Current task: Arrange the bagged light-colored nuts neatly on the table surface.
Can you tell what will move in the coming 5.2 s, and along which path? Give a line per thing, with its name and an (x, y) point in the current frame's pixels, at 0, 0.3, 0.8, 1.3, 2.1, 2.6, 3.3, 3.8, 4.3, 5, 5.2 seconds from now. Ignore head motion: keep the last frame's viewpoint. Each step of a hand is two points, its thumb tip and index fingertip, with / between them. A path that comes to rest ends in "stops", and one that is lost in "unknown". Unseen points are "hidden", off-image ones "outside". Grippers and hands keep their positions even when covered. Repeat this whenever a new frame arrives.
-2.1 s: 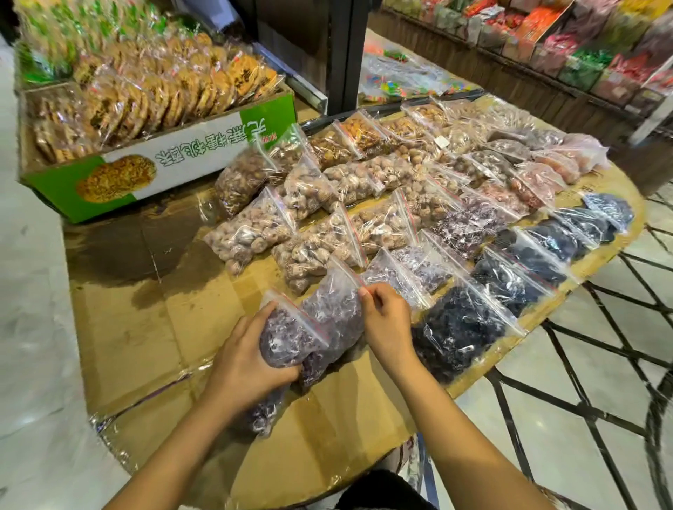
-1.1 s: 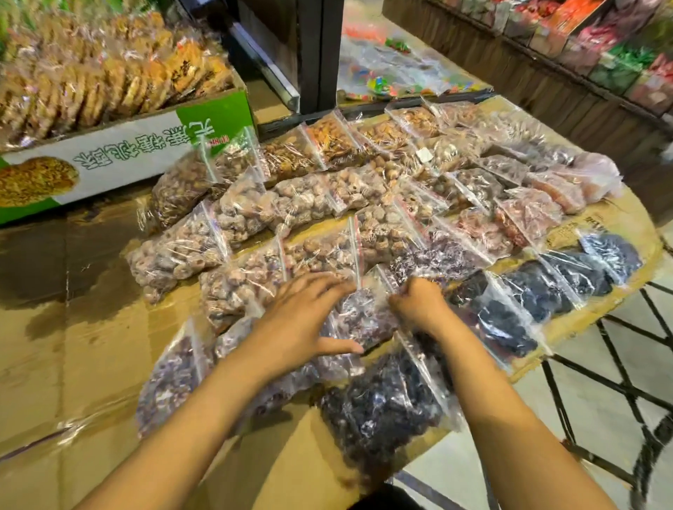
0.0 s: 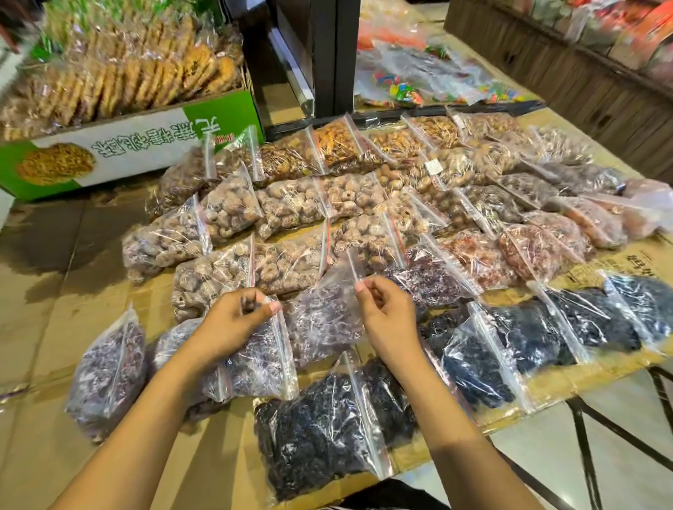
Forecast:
bag of purple dried fruit: (107, 376) (107, 376) (107, 376) (107, 376) (154, 364) (136, 377) (227, 347) (232, 356) (233, 353) (215, 352) (215, 352)
bag of purple dried fruit: (181, 355) (181, 355) (181, 355) (181, 355) (205, 374) (188, 368) (270, 348) (280, 345) (284, 345) stops
bag of purple dried fruit: (258, 360) (260, 361) (297, 335) (332, 318) (338, 308) stops
bag of purple dried fruit: (324, 315) (374, 299) (374, 300) (389, 285) (395, 288) stops
bag of black dried fruit: (319, 431) (319, 431) (319, 431) (319, 431) (319, 431) (319, 431) (319, 431) (319, 431) (319, 431) (331, 430) (357, 432)
left hand: (278, 305)/(266, 320) (280, 305)/(273, 318) (304, 276)/(299, 291) (340, 259)/(335, 244) (168, 345)/(156, 331) (132, 334)/(130, 347) (219, 308)/(219, 324) (218, 316)/(223, 330) (202, 345)/(197, 312) (369, 461)/(341, 396) (369, 443)/(333, 399)
right hand: (358, 286)/(354, 300) (409, 271)/(407, 283) (416, 275)/(412, 289) (416, 278)/(412, 295) (211, 363)/(243, 330) (215, 331)/(202, 337) (287, 306)/(287, 311) (301, 326)/(314, 328) (320, 348)/(331, 330) (425, 401)/(450, 346) (459, 414)/(455, 352)

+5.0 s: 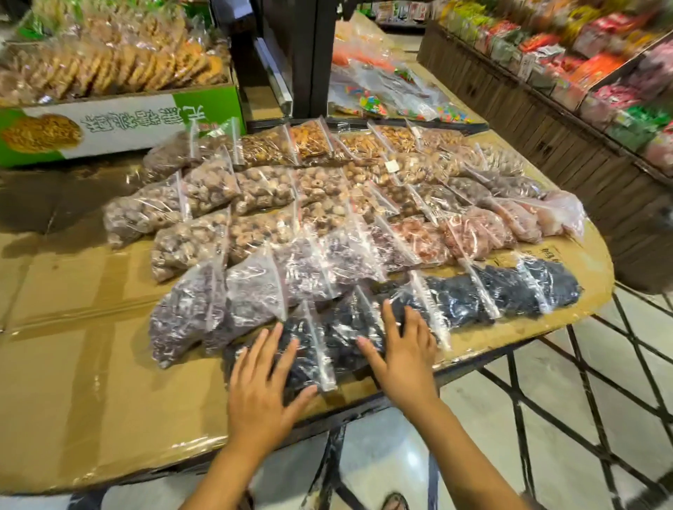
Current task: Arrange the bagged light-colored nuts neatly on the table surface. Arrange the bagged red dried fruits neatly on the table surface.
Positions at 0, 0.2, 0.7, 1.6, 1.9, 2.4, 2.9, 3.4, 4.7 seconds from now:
labeled bag of pinkish-red dried fruit: (563, 213) (563, 213) (563, 213) (563, 213) (560, 217) (566, 201) (561, 207) (567, 204) (546, 216)
bag of pinkish-red dried fruit: (517, 219) (517, 219) (517, 219) (513, 221) (512, 227) (518, 229) (506, 230) stops
bag of pinkish-red dried fruit: (486, 227) (486, 227) (486, 227) (486, 227) (486, 227) (496, 226) (481, 234) (481, 231) (480, 239)
left hand: (314, 383)/(295, 334) (313, 357)/(287, 335) (493, 291)/(456, 265) (566, 195)/(527, 178) (556, 202)/(526, 189) (547, 209)/(535, 206) (514, 201)/(494, 208) (504, 209)/(499, 216) (510, 215)/(465, 209)
right hand: (362, 336)/(387, 300) (388, 345)/(391, 304) (537, 279)/(543, 268) (590, 225)/(591, 192) (573, 218)/(559, 187) (578, 218)/(565, 199) (586, 225)/(547, 193) (572, 218)/(537, 181) (549, 200)/(535, 201)

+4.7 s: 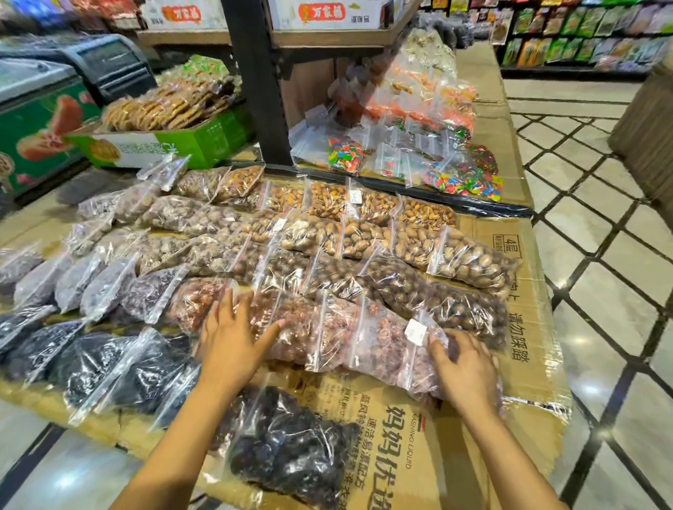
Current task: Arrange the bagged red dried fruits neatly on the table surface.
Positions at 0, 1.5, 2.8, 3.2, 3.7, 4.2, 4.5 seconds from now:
labeled bag of pinkish-red dried fruit: (436, 360) (394, 340) stops
bag of light-colored round nuts: (81, 236) (81, 236) (81, 236) (81, 236) (91, 242) (106, 230) (110, 232)
bag of light-colored round nuts: hidden (113, 247) (133, 229) (113, 221) (97, 227) (109, 218) (119, 221)
bag of light-colored round nuts: hidden (148, 248) (172, 235) (168, 232) (174, 230) stops
left hand: (284, 321)/(252, 290) (129, 232)/(134, 214) (154, 204)/(159, 213) (121, 224)/(146, 202) (69, 254)/(121, 227) (94, 243)/(118, 210) (97, 244)/(120, 208)
right hand: (432, 336)/(443, 331) (171, 248)/(180, 261) (190, 226)/(190, 232) (172, 234)/(190, 230) (114, 225)/(147, 218) (115, 230)/(149, 216) (118, 234)/(155, 223)

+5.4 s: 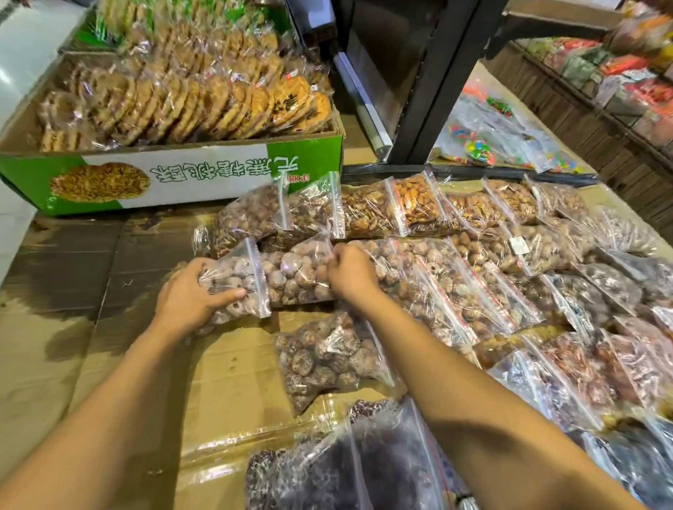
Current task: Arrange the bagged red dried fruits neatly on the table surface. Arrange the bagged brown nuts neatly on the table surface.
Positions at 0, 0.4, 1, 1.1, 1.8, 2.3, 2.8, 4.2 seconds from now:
bag of light-colored nuts: (500, 300) (500, 300) (500, 300) (500, 300) (502, 300) (494, 300) (498, 299) (554, 317)
bag of light-colored round nuts: (229, 286) (268, 279) (277, 279) (279, 278) (261, 289) stops
bag of light-colored round nuts: (298, 273) (322, 272) stops
bag of light-colored round nuts: (438, 259) (438, 259) (438, 259) (438, 259) (438, 259) (438, 260) (431, 259) (529, 283)
left hand: (249, 292)/(226, 270) (285, 278)/(272, 260) (286, 270)/(270, 242) (285, 270)/(265, 240) (491, 250)/(458, 216) (458, 254)/(432, 256) (434, 237)/(427, 242) (571, 431)/(560, 350)
right hand: (326, 261)/(325, 266) (354, 261)/(347, 267) (356, 271)/(352, 272) (361, 270)/(355, 267) (519, 294)/(522, 291) (519, 295)/(520, 298) (521, 299)/(514, 296) (596, 416)/(549, 335)

